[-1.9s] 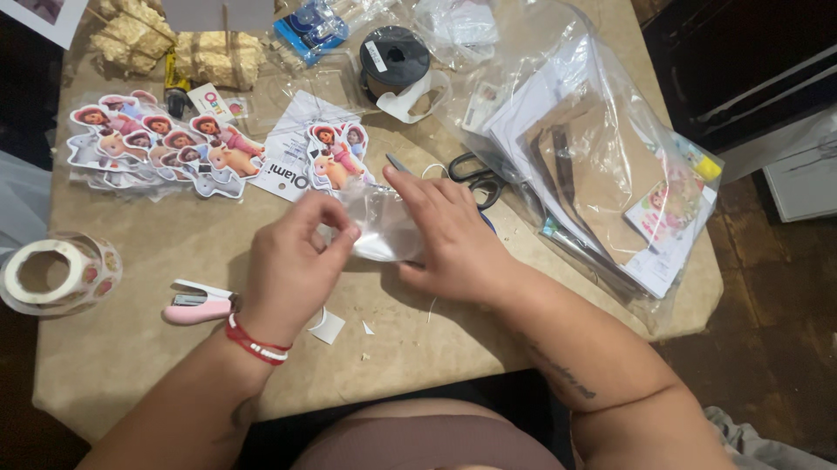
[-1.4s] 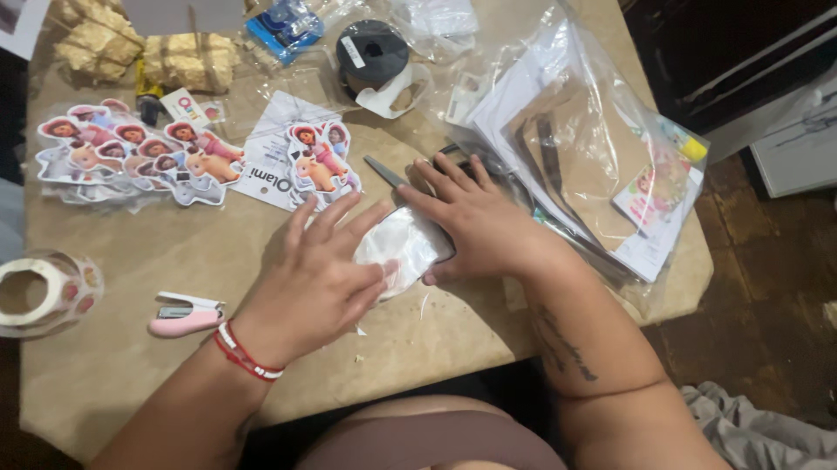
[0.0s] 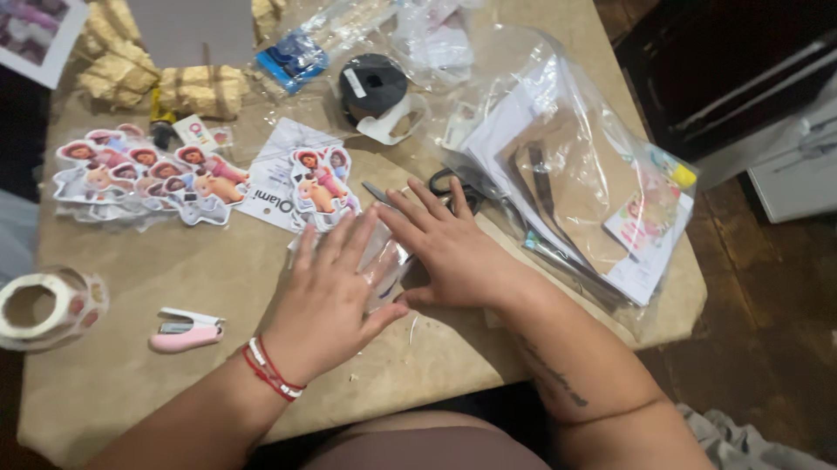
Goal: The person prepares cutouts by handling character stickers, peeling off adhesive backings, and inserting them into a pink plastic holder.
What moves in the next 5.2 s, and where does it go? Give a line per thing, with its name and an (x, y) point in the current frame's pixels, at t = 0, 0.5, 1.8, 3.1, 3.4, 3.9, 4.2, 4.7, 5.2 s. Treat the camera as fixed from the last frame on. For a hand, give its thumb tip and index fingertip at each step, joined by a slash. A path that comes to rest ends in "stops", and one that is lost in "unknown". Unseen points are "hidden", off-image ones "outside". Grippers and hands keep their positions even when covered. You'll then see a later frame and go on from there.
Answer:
pink mini stapler: (187, 332) (187, 332) (187, 332) (187, 332) (187, 332) (187, 332) (187, 332) (261, 283) (377, 189)
pack of small clear plastic bags: (385, 265) (358, 224) (317, 160) stops
character cutout with tan calf: (213, 178) (213, 178) (213, 178) hidden (365, 289) (306, 231) (196, 206) (203, 217) (304, 258)
left hand: (401, 314)/(392, 247) (379, 267)/(361, 216) (341, 247)/(335, 247) (191, 190)/(176, 186) (351, 269)/(346, 261) (266, 214)/(269, 218) (113, 178)/(121, 171) (113, 177)/(125, 176) (268, 222)/(275, 223)
right hand: (409, 305)/(381, 204) (407, 232)/(397, 224) (397, 303)/(380, 275) (389, 279)/(375, 250) (378, 281)/(372, 245) (367, 264)/(367, 258) (253, 390)/(238, 327) (270, 308)/(262, 274) (395, 164)/(355, 181)

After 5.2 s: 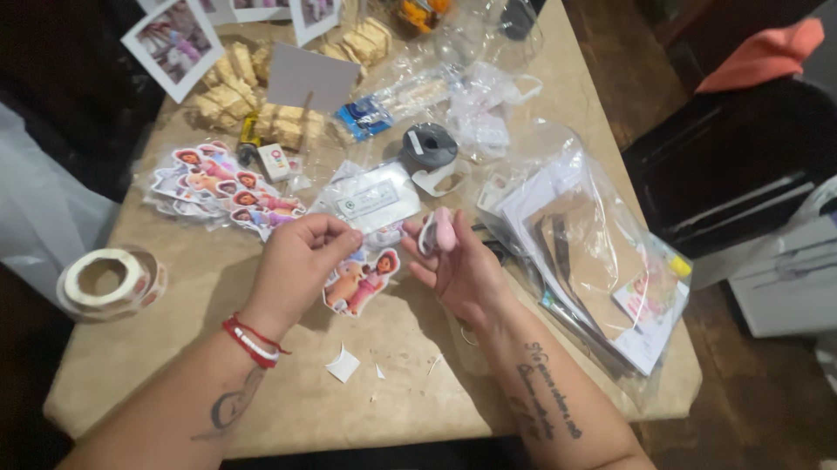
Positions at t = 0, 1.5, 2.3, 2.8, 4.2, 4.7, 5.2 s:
pink mini stapler: (439, 231) (414, 246) (421, 255) (421, 265) (420, 275) (418, 270) (435, 234)
character cutout with tan calf: (358, 278) (368, 301) (364, 261) (356, 266) (368, 277) (368, 282) (385, 292)
left hand: (356, 235)/(357, 238) (374, 257)/(367, 264) (377, 245)/(375, 243) (380, 254)/(377, 247) (405, 308)/(401, 237) (406, 306)/(405, 255) (383, 279)/(393, 242)
right hand: (463, 213)/(423, 220) (425, 247)/(405, 241) (413, 283)/(414, 233) (407, 294)/(418, 242) (410, 301)/(415, 258) (408, 298)/(409, 259) (448, 237)/(426, 232)

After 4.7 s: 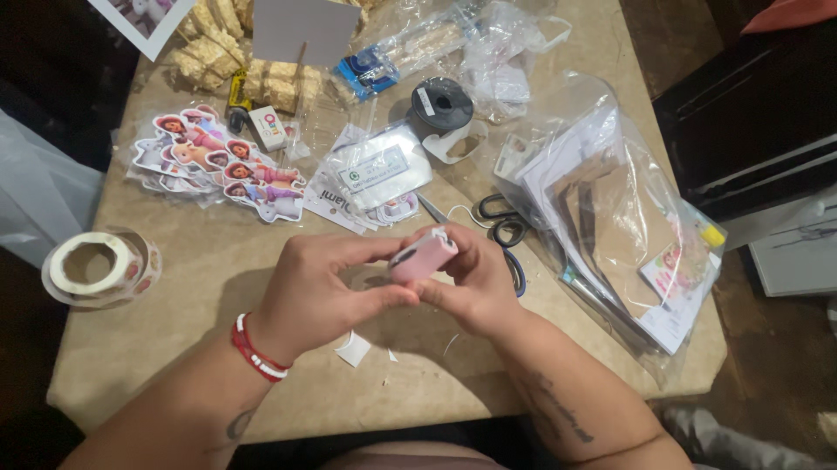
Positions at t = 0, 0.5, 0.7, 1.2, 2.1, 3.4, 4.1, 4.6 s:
pink mini stapler: (422, 256) (441, 211) (444, 208) (446, 207) (437, 215) (426, 224) (409, 261) (430, 234)
character cutout with tan calf: (366, 275) (391, 283) (389, 284) (301, 307) (265, 364) stops
character cutout with gray donkey: (264, 185) (264, 185) (264, 185) (264, 185) (241, 194) (203, 163) (333, 254) (359, 249)
left hand: (411, 303)/(407, 244) (384, 267)/(393, 223) (384, 269)/(390, 224) (315, 267)/(331, 215) (247, 201)/(209, 177) (183, 147)/(174, 154) (362, 253)/(365, 242) (363, 245)/(367, 238)
right hand: (414, 291)/(412, 244) (456, 215)/(429, 208) (464, 207)/(438, 205) (464, 208)/(438, 198) (455, 217)/(427, 202) (442, 230)/(416, 220) (407, 296)/(391, 248) (441, 259)/(420, 213)

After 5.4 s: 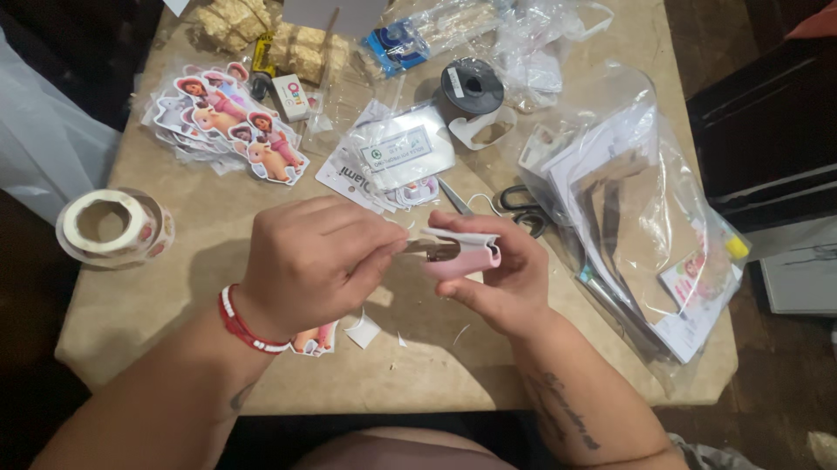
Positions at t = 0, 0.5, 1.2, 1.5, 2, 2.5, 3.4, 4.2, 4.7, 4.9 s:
pink mini stapler: (460, 255) (466, 268) (450, 236) (441, 236) (440, 234) (438, 252) (428, 275) (427, 273) (458, 230) (450, 236)
character cutout with gray donkey: (408, 245) (409, 258) (388, 296) (390, 300) (390, 296) (379, 273) hidden hidden (384, 263) (366, 240)
left hand: (395, 245)/(394, 238) (389, 268)/(396, 251) (395, 247)/(399, 249) (396, 247)/(403, 254) (393, 252)/(396, 261) (424, 292)/(420, 221) (417, 306)/(437, 235) (426, 295)/(436, 242) (394, 259)/(395, 253) (375, 228)/(371, 195)
right hand: (443, 289)/(458, 227) (446, 304)/(464, 248) (468, 253)/(436, 224) (459, 243)/(427, 231) (457, 236)/(427, 227) (436, 285)/(430, 241) (417, 310)/(422, 261) (408, 305)/(420, 257) (464, 243)/(447, 215) (463, 237)/(443, 223)

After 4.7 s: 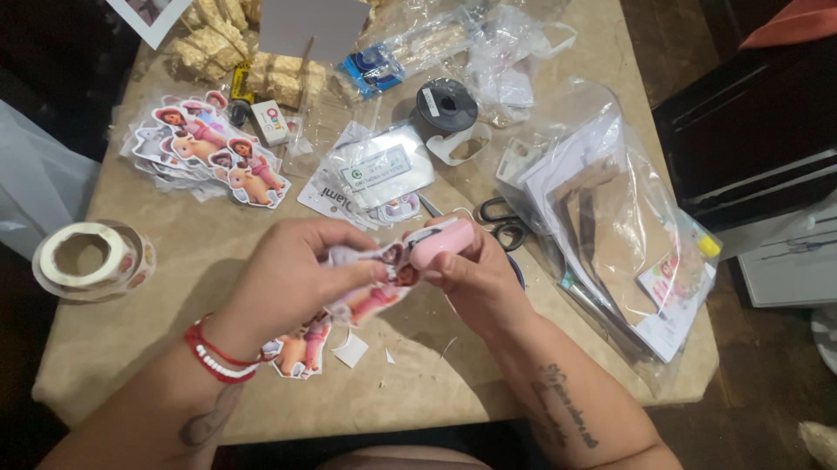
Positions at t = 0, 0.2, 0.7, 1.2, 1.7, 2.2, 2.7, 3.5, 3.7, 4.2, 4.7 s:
pink mini stapler: (439, 244) (432, 250) (444, 238) (431, 251) (425, 298) (437, 335) (427, 330) (428, 323) (429, 324) (435, 308) (429, 300)
character cutout with gray donkey: (369, 281) (350, 259) (346, 260) (324, 227) (312, 218) (341, 252) (367, 283) (374, 292) (375, 291) (389, 290) (392, 281)
left hand: (379, 276)/(380, 270) (358, 247)/(352, 215) (350, 230)/(350, 199) (317, 222)/(320, 187) (313, 199)/(312, 201) (351, 244)/(349, 242) (382, 283)/(376, 278) (395, 306)/(376, 293) (396, 308)/(379, 293) (443, 379)/(443, 249) (447, 326)/(443, 273)
right hand: (445, 257)/(428, 230) (444, 251)/(425, 238) (465, 211)/(437, 241) (465, 242)/(404, 236) (395, 310)/(413, 297) (396, 327)/(423, 330) (381, 374)/(403, 307) (380, 358)/(398, 312) (379, 354)/(394, 311) (385, 327)/(396, 299) (379, 313)/(388, 291)

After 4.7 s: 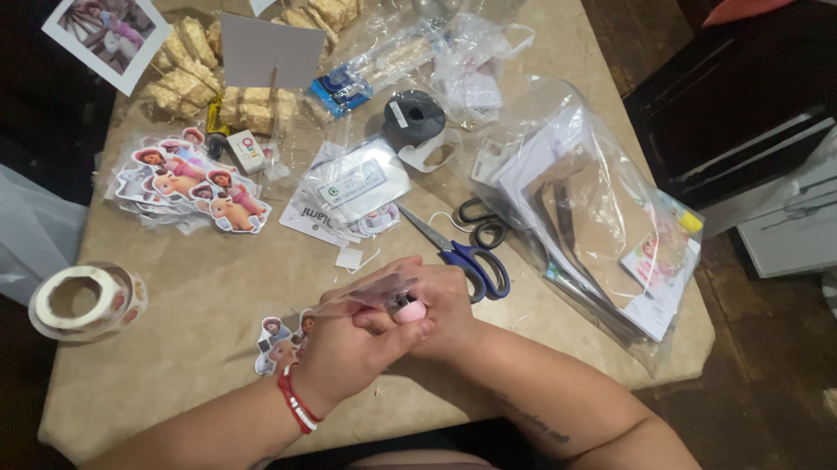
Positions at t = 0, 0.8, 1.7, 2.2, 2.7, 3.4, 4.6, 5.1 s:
pink mini stapler: (407, 307) (405, 301) (420, 272) (423, 275) (427, 250) (416, 274) (383, 309) (385, 325)
character cutout with gray donkey: (369, 292) (350, 267) (318, 251) (320, 253) (262, 239) (270, 234) (331, 265) (330, 294)
left hand: (426, 331)/(419, 280) (387, 283)/(397, 248) (344, 259)/(375, 236) (350, 264)/(374, 239) (298, 246)/(341, 231) (301, 246)/(325, 250) (366, 288)/(352, 278) (372, 301)/(343, 291)
right hand: (359, 324)/(367, 302) (372, 305)/(372, 275) (381, 288)/(394, 270) (384, 290)/(397, 272) (399, 259)/(407, 240) (434, 230)/(398, 280) (389, 343)/(371, 299) (394, 364)/(370, 306)

